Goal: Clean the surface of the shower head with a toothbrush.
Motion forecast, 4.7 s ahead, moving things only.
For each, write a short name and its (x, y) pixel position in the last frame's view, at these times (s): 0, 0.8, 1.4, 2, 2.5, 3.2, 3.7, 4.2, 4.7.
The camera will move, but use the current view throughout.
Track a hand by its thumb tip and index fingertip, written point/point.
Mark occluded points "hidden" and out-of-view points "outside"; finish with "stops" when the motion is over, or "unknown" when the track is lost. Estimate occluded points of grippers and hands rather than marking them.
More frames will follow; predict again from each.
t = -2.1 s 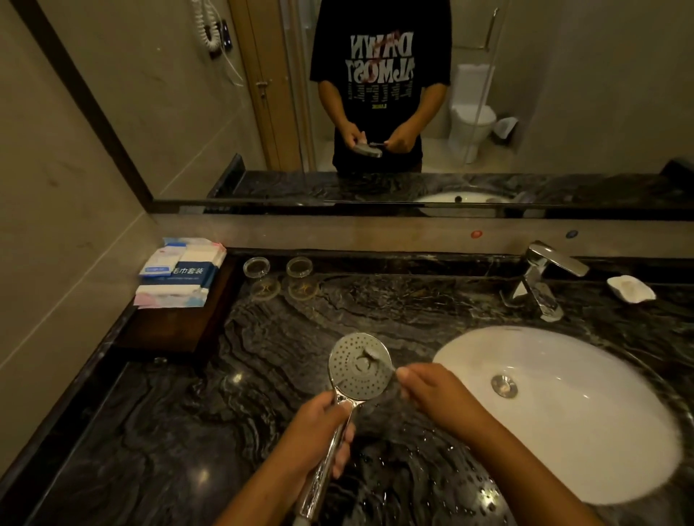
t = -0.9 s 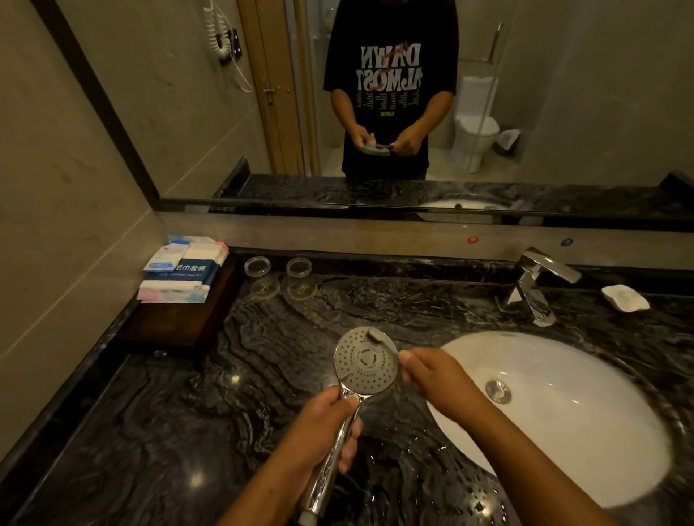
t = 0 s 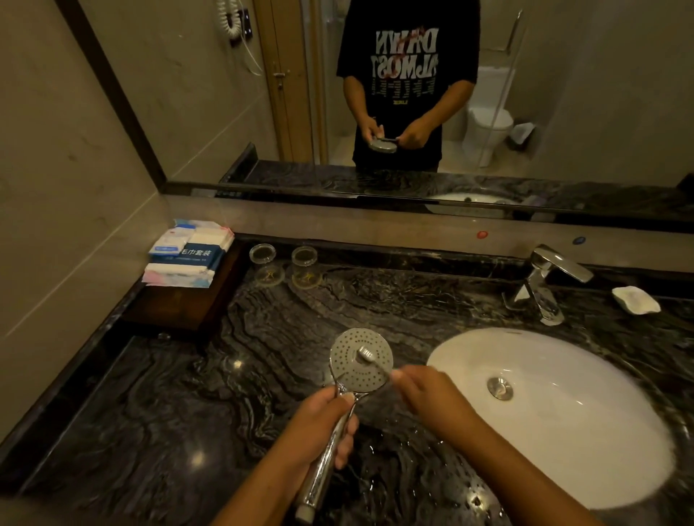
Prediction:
chrome handheld shower head: (349, 390) (340, 384) (354, 375) (357, 361) (353, 367) (359, 368) (358, 374) (363, 372) (365, 371)
gray toothbrush: (390, 374) (380, 392) (400, 359) (416, 338) (393, 386) (395, 378) (411, 352) (414, 344) (409, 343)
left hand: (353, 397)/(355, 407) (343, 387)/(347, 396) (358, 378)/(363, 389) (361, 364)/(362, 377) (357, 371)/(362, 381) (363, 374)/(368, 381) (362, 377)/(365, 389) (366, 377)/(369, 387) (367, 375)/(371, 383)
right hand: (390, 368)/(399, 399) (379, 387)/(391, 416) (401, 354)/(410, 386) (416, 335)/(421, 367) (394, 382)/(412, 411) (395, 374)/(406, 405) (412, 348)/(418, 380) (416, 339)/(421, 371) (412, 338)/(416, 370)

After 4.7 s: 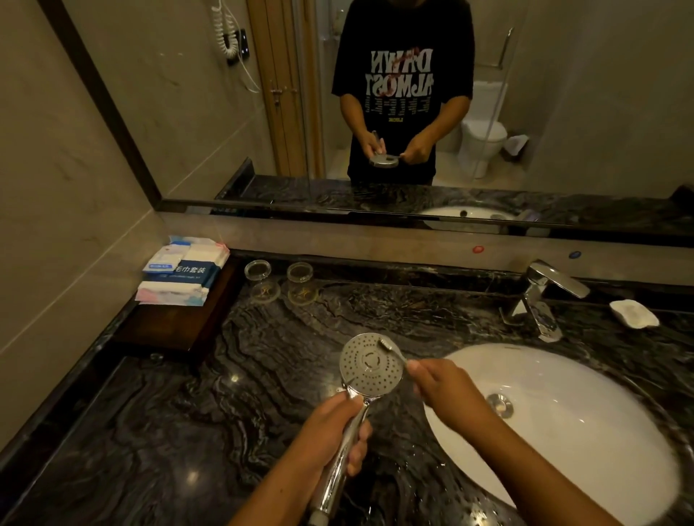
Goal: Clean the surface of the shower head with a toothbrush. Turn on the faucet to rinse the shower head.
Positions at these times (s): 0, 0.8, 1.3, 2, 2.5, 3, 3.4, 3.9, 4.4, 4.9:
chrome handheld shower head: (360, 395) (351, 406) (305, 412) (405, 399) (536, 395) (544, 377) (533, 377) (533, 383) stops
gray toothbrush: (406, 364) (386, 372) (365, 393) (342, 397) stops
chrome faucet lever: (560, 279) (560, 279) (560, 279) (560, 279) (560, 279) (540, 272) (535, 271) (537, 268) (554, 270) (554, 270)
left hand: (363, 399)/(367, 407) (353, 406)/(359, 417) (308, 415)/(314, 428) (411, 405)/(417, 418) (538, 397)/(553, 403) (548, 376)/(555, 387) (536, 376)/(544, 388) (539, 385)/(543, 390) (546, 393)/(543, 389) (538, 392)/(540, 387)
right hand: (408, 359)/(413, 393) (387, 368)/(396, 401) (360, 400)/(360, 410) (423, 404)/(416, 390) (592, 297)/(589, 284) (537, 278)/(539, 249) (531, 276)/(535, 249) (529, 276)/(536, 267) (591, 285)/(591, 270) (541, 377)/(528, 363)

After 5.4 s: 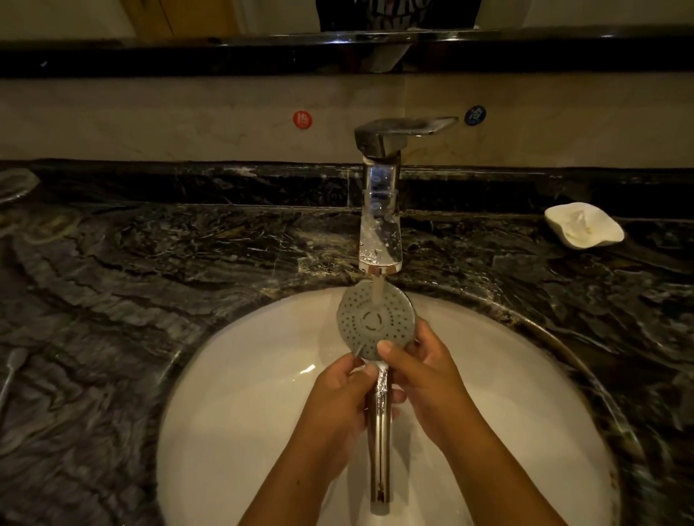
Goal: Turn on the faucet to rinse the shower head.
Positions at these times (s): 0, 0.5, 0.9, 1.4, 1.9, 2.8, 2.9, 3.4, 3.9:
left hand: (375, 363)/(388, 352) (368, 354)/(390, 354) (389, 361)/(388, 351) (382, 356)/(393, 349) (370, 349)/(394, 356) (377, 351)/(393, 349) (377, 352)/(394, 349) (376, 355)/(380, 340) (379, 359)/(387, 350)
right hand: (380, 344)/(388, 310) (378, 342)/(383, 313) (401, 329)/(385, 312) (400, 330)/(387, 311) (378, 340)/(372, 316) (384, 334)/(387, 306) (383, 332)/(387, 307) (385, 338)/(390, 312) (405, 273)/(399, 265)

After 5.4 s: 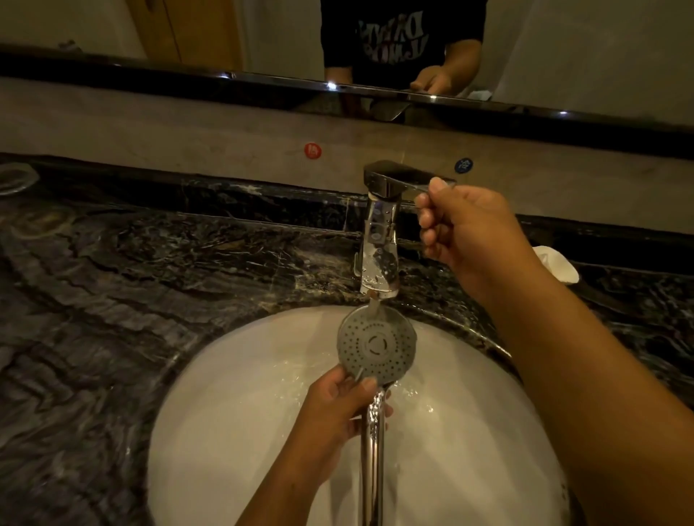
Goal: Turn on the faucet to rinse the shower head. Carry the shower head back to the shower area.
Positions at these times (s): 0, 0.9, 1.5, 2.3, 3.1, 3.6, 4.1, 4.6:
chrome handheld shower head: (375, 384) (315, 346) hidden hidden hidden hidden hidden hidden
chrome faucet lever: (408, 178) (427, 185) (427, 185) (427, 185) hidden hidden hidden hidden
left hand: (377, 387)/(376, 365) (316, 344)/(315, 328) unknown
right hand: (432, 180)/(414, 202) (360, 367)/(359, 372) unknown

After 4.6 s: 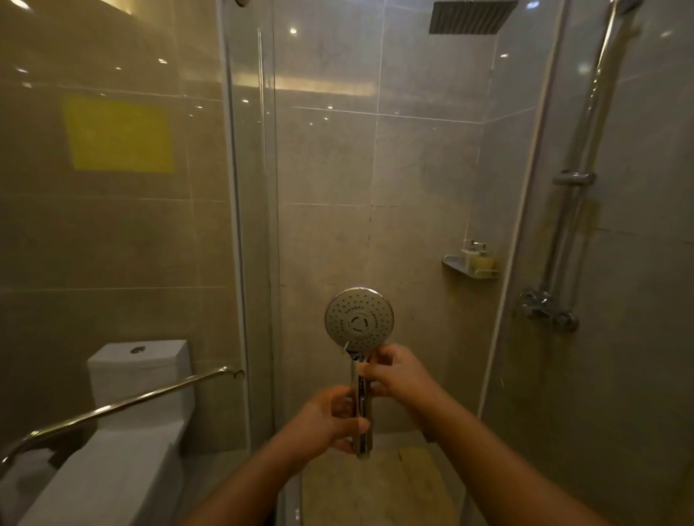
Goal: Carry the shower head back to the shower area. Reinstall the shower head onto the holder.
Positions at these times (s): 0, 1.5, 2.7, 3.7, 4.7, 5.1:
chrome handheld shower head: (360, 356) (462, 289) (534, 284) (551, 264) (586, 241) (599, 226)
metal shower hose: (569, 244) (569, 244) (569, 244) (569, 244) (569, 244) (562, 256)
left hand: (367, 426)/(370, 397) (445, 318)/(451, 317) (509, 300)/(520, 302) (522, 290)/(538, 289) (549, 229)/(559, 225) (572, 212)/(580, 206)
right hand: (360, 367)/(356, 360) (456, 294)/(456, 292) (523, 292)/(527, 293) (537, 272)/(543, 271) (569, 250)/(584, 245) (582, 236)/(596, 230)

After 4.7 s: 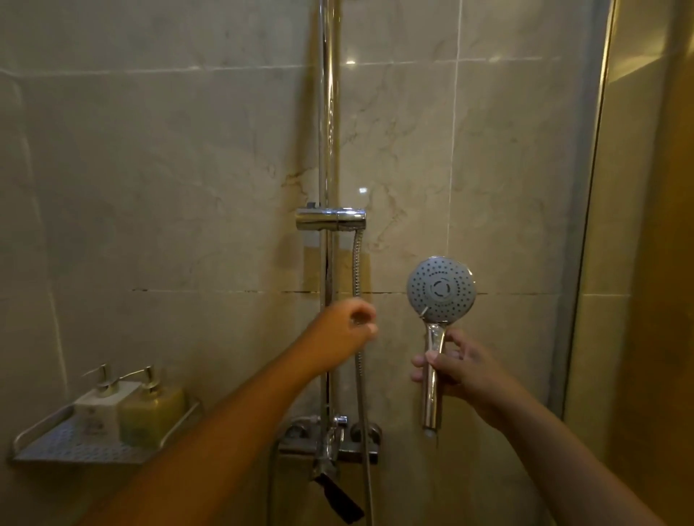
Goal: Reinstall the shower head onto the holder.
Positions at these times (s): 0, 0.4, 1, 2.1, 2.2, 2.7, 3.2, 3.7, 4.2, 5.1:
chrome handheld shower head: (436, 329) (440, 298) (452, 300) (465, 232) (461, 226) (415, 233) (403, 249) (402, 298) (420, 322) (446, 329)
metal shower hose: (359, 363) (360, 352) (365, 359) (405, 445) (405, 459) (390, 507) outside outside outside outside
left hand: (376, 324)/(380, 310) (367, 278)/(364, 264) (363, 250)/(378, 257) (431, 340)/(446, 354) (431, 351)/(448, 364) (407, 372)/(428, 384) (396, 390)/(420, 400) (399, 432)/(420, 448) (403, 451)/(420, 468) (424, 463)/(426, 485)
right hand: (426, 354)/(426, 334) (427, 322)/(429, 304) (443, 324)/(439, 307) (452, 256)/(450, 239) (446, 250)/(444, 234) (406, 262)/(397, 250) (397, 281)/(389, 267) (393, 331)/(390, 310) (409, 348)/(406, 330) (420, 354)/(434, 341)

